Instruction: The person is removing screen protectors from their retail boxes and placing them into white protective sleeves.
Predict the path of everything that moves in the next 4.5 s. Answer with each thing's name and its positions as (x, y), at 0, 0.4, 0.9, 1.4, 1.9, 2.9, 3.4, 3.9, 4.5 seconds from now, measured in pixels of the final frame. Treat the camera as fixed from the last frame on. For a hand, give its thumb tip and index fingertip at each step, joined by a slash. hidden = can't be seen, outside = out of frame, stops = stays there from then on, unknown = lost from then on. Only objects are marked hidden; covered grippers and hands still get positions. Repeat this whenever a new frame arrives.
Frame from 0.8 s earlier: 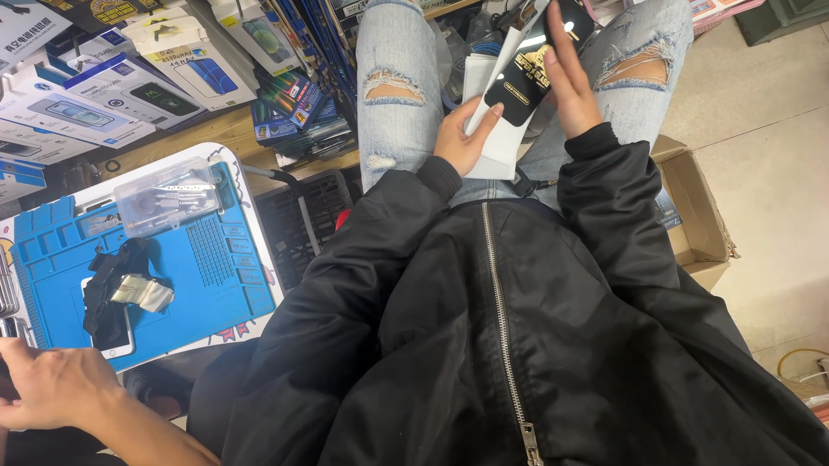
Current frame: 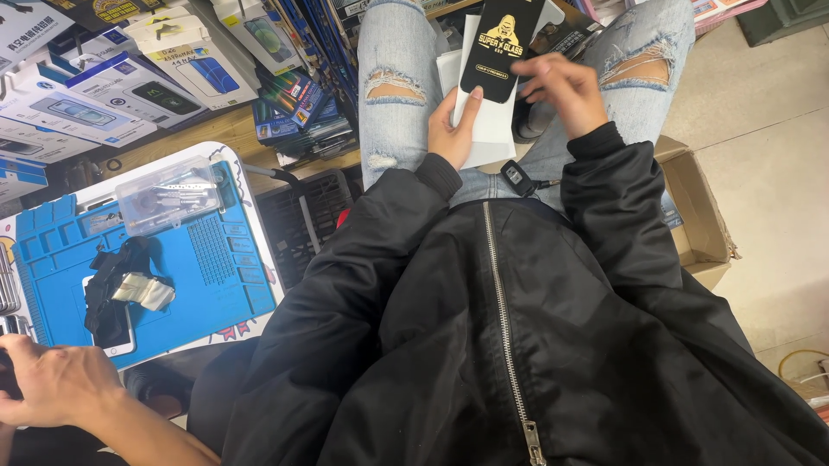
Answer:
black screen protector with gold logo: (503, 45) (527, 47) (522, 63) (505, 86) (555, 38) (566, 28) (542, 42) (546, 62) (532, 58)
white protective sleeve: (488, 116) (496, 123) (496, 134) (489, 147) (497, 126) (505, 133) (504, 134) (508, 136) (511, 109)
left hand: (478, 91)/(485, 86) (493, 98)/(499, 100) (481, 90)/(495, 89) (479, 92)/(493, 92) (487, 97)/(498, 95) (497, 103)/(509, 99) stops
right hand: (538, 67)/(518, 65) (534, 64)/(535, 68) (526, 77)/(521, 73) (512, 96)/(505, 87) (559, 47)/(564, 57) (557, 48)/(571, 19) (536, 69)/(539, 42) (552, 56)/(584, 11) (537, 62)/(554, 29)

